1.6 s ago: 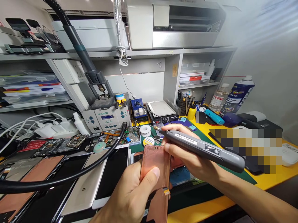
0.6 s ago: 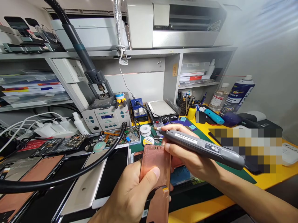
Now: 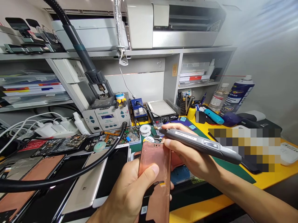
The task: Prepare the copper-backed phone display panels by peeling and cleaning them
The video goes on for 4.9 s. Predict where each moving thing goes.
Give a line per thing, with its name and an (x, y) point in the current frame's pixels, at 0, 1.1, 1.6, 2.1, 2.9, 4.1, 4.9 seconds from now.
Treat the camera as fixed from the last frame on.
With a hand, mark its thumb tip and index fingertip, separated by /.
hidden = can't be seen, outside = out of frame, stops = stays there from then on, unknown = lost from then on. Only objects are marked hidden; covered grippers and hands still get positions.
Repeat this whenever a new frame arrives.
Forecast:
copper-backed display panel with black flex cable: (155, 180) (155, 180) (148, 177) (146, 175) (147, 175) (144, 174) (138, 172)
gray electric rotary pen tool: (200, 144) (200, 144) (211, 156) (184, 183) (181, 181) hidden (195, 146)
left hand: (164, 164)/(170, 177) (164, 161)/(171, 177) (155, 155)/(165, 157) (153, 157)/(161, 150) (153, 157)/(161, 154) (150, 154)/(159, 151) (143, 147)/(145, 153)
right hand: (166, 140)/(162, 129) (164, 138)/(163, 128) (177, 134)/(180, 122) (168, 177)/(159, 170) (169, 174)/(159, 170) unknown

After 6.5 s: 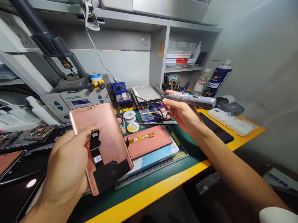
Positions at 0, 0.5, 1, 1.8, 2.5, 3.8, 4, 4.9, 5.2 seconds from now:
copper-backed display panel with black flex cable: hidden hidden (106, 149) (92, 134) (136, 107) (130, 115) (130, 115) (134, 116) (132, 116)
gray electric rotary pen tool: (189, 100) (196, 100) (194, 102) (167, 123) hidden hidden hidden (167, 143) (170, 148)
right hand: (163, 100)/(166, 91) (168, 95)/(169, 88) (165, 98)/(162, 91) (160, 111)/(155, 113) (152, 125)/(160, 133) (144, 127)/(151, 137) (144, 128)/(150, 137) (147, 120)/(155, 140) (145, 129)/(155, 141)

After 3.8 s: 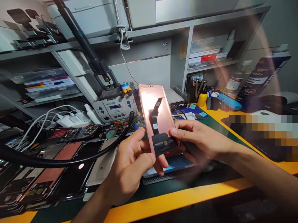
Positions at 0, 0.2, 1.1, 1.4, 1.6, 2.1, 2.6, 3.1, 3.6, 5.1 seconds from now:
copper-backed display panel with black flex cable: (157, 118) (157, 119) (161, 120) (160, 120) (160, 116) (159, 112) (155, 105) (152, 106) (155, 126) (156, 123)
gray electric rotary pen tool: hidden hidden (195, 148) (199, 154) (196, 154) (195, 153) (196, 150) (199, 152) (201, 156) (200, 153)
left hand: (159, 152)/(164, 144) (159, 154)/(163, 146) (156, 150)/(165, 140) (149, 136)/(139, 113) (150, 139)/(140, 114) (156, 141)/(156, 129) (153, 150)/(169, 145) (153, 144)/(163, 138) (155, 135)/(145, 130) (156, 134)/(139, 117)
right hand: (170, 130)/(177, 140) (170, 131)/(175, 140) (174, 124)/(181, 144) (172, 132)/(181, 145) (170, 137)/(180, 146) (170, 132)/(177, 145) (173, 129)/(180, 139) (174, 127)/(177, 137) (171, 128)/(178, 141) (175, 129)/(183, 146)

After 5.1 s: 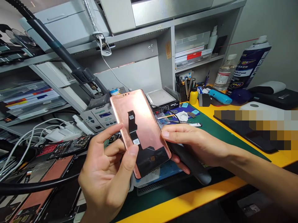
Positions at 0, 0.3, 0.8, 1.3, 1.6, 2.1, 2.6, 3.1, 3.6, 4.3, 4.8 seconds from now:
copper-backed display panel with black flex cable: (140, 131) (141, 134) (141, 133) (140, 134) (138, 138) (124, 140) (128, 140) (125, 150) (124, 151) (107, 141) (108, 141)
gray electric rotary pen tool: (187, 159) (189, 161) (187, 163) (187, 164) (185, 164) (181, 166) (177, 173) (179, 175) (179, 173) (180, 115) (167, 111)
left hand: (139, 144)/(122, 127) (134, 143)/(119, 126) (131, 140)/(116, 122) (132, 142)/(115, 121) (131, 139)/(129, 126) (130, 136)/(133, 142) unknown
right hand: (160, 136)/(170, 153) (160, 137)/(170, 154) (161, 136)/(166, 152) (159, 137)/(165, 151) (156, 139)/(165, 155) (153, 141)/(163, 153) (149, 168)/(162, 161) (158, 168)/(164, 169) (162, 167)/(158, 164) (182, 119)/(174, 111) (168, 114)/(167, 109)

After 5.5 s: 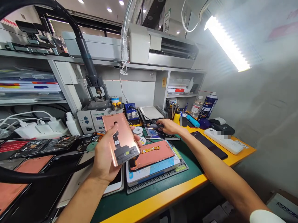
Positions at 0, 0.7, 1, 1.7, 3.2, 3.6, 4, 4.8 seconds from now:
perforated silver metal hand tool: (165, 138) (165, 138) (165, 138) (165, 138) (173, 129) (178, 140) (180, 144) (181, 145)
right hand: (157, 129)/(157, 125) (158, 130)/(157, 126) (159, 130)/(158, 126) (163, 134)/(166, 134) (158, 135)/(154, 131) (150, 147)/(151, 145) (151, 149)/(148, 148) (150, 149)/(149, 148)

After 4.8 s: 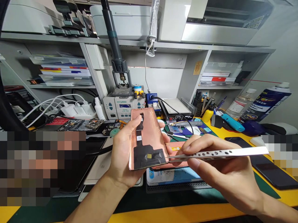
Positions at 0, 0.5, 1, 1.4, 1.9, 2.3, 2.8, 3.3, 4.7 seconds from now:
perforated silver metal hand tool: (220, 153) (192, 139) stops
crumpled white wipe: (194, 130) (194, 130) (194, 130) (194, 130) (198, 130) (196, 120) (191, 133) stops
left hand: (142, 117)/(162, 124) (142, 117)/(160, 121) (143, 119)/(157, 117) (144, 118)/(158, 120) (144, 118)/(159, 121) (144, 117)/(158, 119) (145, 118)/(158, 118) (145, 117)/(158, 119) (148, 121)/(159, 122)
right hand: (186, 155)/(187, 155) (201, 116)/(204, 124) (194, 130)/(194, 132) (199, 124)/(202, 125) (193, 126)/(195, 127) (192, 117)/(191, 118) (191, 125)/(194, 125) (191, 124)/(192, 123) (185, 123)/(187, 122)

